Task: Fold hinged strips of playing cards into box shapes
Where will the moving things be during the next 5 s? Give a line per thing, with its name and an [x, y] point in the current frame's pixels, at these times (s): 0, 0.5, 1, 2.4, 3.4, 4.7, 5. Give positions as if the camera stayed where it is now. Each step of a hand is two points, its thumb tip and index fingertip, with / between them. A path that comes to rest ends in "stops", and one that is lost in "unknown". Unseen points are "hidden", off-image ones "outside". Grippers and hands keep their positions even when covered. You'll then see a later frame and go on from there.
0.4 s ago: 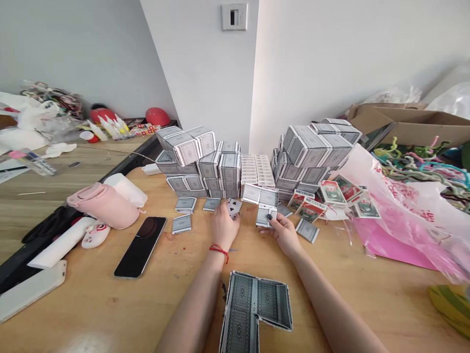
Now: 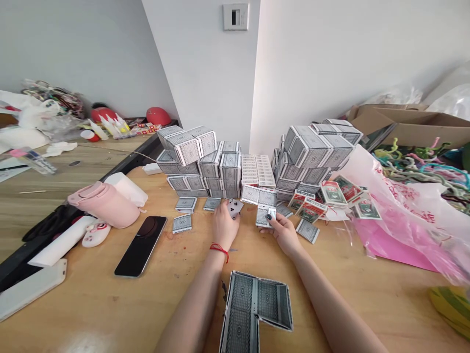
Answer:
L-shaped hinged strip of folded playing cards: [263, 202] [263, 202] [271, 199] [269, 201] [278, 198] [278, 202] [266, 203]
clubs playing card: [234, 208] [235, 206] [241, 209] [250, 214] stops
left hand: [237, 215]/[231, 201] [235, 214]/[235, 201] [244, 212]/[238, 205] [246, 212]/[243, 208] [247, 211]/[243, 207] stops
right hand: [270, 218]/[265, 216] [271, 217]/[266, 217] [276, 215]/[273, 211] [278, 214]/[274, 210] [276, 219]/[277, 210] [271, 220]/[265, 214] [270, 218]/[267, 214]

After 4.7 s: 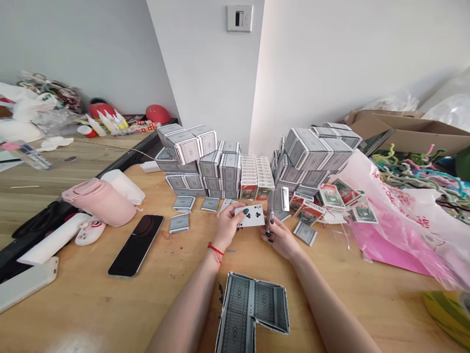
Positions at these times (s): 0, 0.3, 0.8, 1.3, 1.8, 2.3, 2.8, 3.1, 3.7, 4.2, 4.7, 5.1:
L-shaped hinged strip of folded playing cards: [277, 204] [265, 205] [267, 203] [267, 203] [266, 203] [268, 204] [264, 204] [262, 207] stops
left hand: [247, 212]/[245, 206] [246, 212]/[244, 205] [249, 214]/[240, 206] [248, 212]/[240, 203] [250, 213]/[242, 206] [254, 217]/[250, 210] [253, 219]/[248, 213] [252, 221]/[248, 215] [252, 221]/[251, 212] [257, 220]/[254, 217] [252, 216]/[254, 220] [254, 217]/[257, 220]

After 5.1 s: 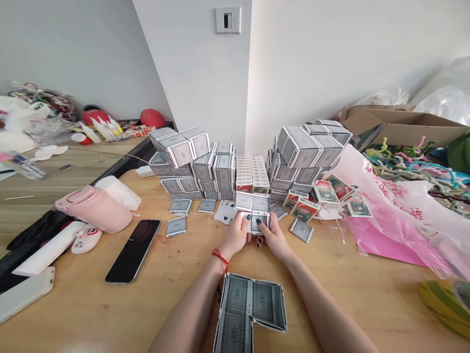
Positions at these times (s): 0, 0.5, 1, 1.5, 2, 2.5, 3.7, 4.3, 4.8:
L-shaped hinged strip of folded playing cards: [255, 208] [254, 208] [255, 207] [258, 206] [256, 206] [255, 207] [251, 209] [261, 209] [265, 211]
left hand: [250, 217]/[253, 220] [254, 221]/[254, 220] [245, 215]/[255, 222] [257, 225]/[264, 220] [257, 225]/[261, 224] [255, 223]/[254, 226] [253, 217]/[251, 221] [232, 213]/[229, 203] [239, 217]/[230, 205]
right hand: [259, 220]/[263, 219] [257, 222]/[262, 219] [259, 220]/[263, 219] [261, 222]/[263, 221] [260, 222]/[264, 221] [255, 229]/[265, 222] [253, 231]/[255, 217] [262, 219]/[266, 214] [264, 218]/[276, 208]

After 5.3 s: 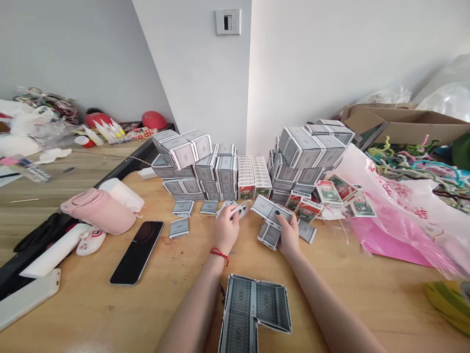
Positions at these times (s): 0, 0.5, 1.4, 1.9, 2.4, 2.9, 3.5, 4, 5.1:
L-shaped hinged strip of folded playing cards: [272, 218] [273, 221] [259, 226] [260, 234] [262, 233] stops
two of clubs playing card: [237, 211] [248, 219] [242, 216] [245, 220] [245, 217] [247, 221] [251, 224] stops
left hand: [238, 214]/[239, 209] [245, 214]/[244, 211] [237, 212]/[239, 207] [241, 214]/[245, 212] [240, 212]/[242, 209] [242, 215]/[245, 213] [249, 219]/[251, 210] [249, 219]/[244, 227] [252, 221]/[254, 220]
right hand: [277, 213]/[281, 210] [278, 215]/[282, 212] [266, 224]/[266, 209] [264, 223]/[261, 215] [267, 221]/[265, 217] [266, 221]/[265, 217] [264, 220]/[265, 217] [268, 217]/[268, 214] [267, 219]/[264, 214]

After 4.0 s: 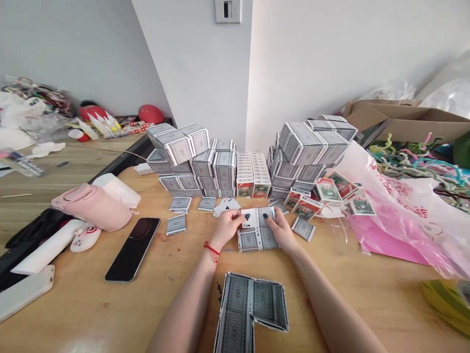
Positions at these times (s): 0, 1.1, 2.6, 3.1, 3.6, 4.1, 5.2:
L-shaped hinged strip of folded playing cards: [263, 232] [262, 233] [257, 240] [260, 236] [261, 237] [263, 240] [267, 238]
left hand: [247, 216]/[242, 224] [250, 218]/[253, 217] [248, 222]/[250, 224] [246, 220]/[246, 224] [249, 220]/[253, 218] [251, 219]/[255, 221] [257, 225]/[249, 235]
right hand: [267, 215]/[267, 212] [265, 216]/[263, 212] [273, 224]/[265, 218] [269, 222]/[263, 215] [270, 219]/[263, 214] stops

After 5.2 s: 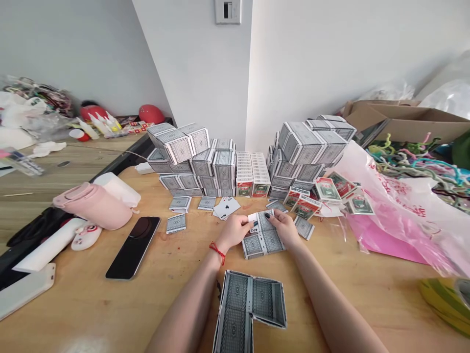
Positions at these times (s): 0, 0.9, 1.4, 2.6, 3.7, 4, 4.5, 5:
left hand: [256, 224]/[248, 234] [260, 226]/[259, 221] [259, 219]/[256, 225] [259, 225]/[253, 231] [258, 220]/[255, 223] [258, 218]/[253, 225] [260, 235]/[254, 226] [259, 222]/[254, 227]

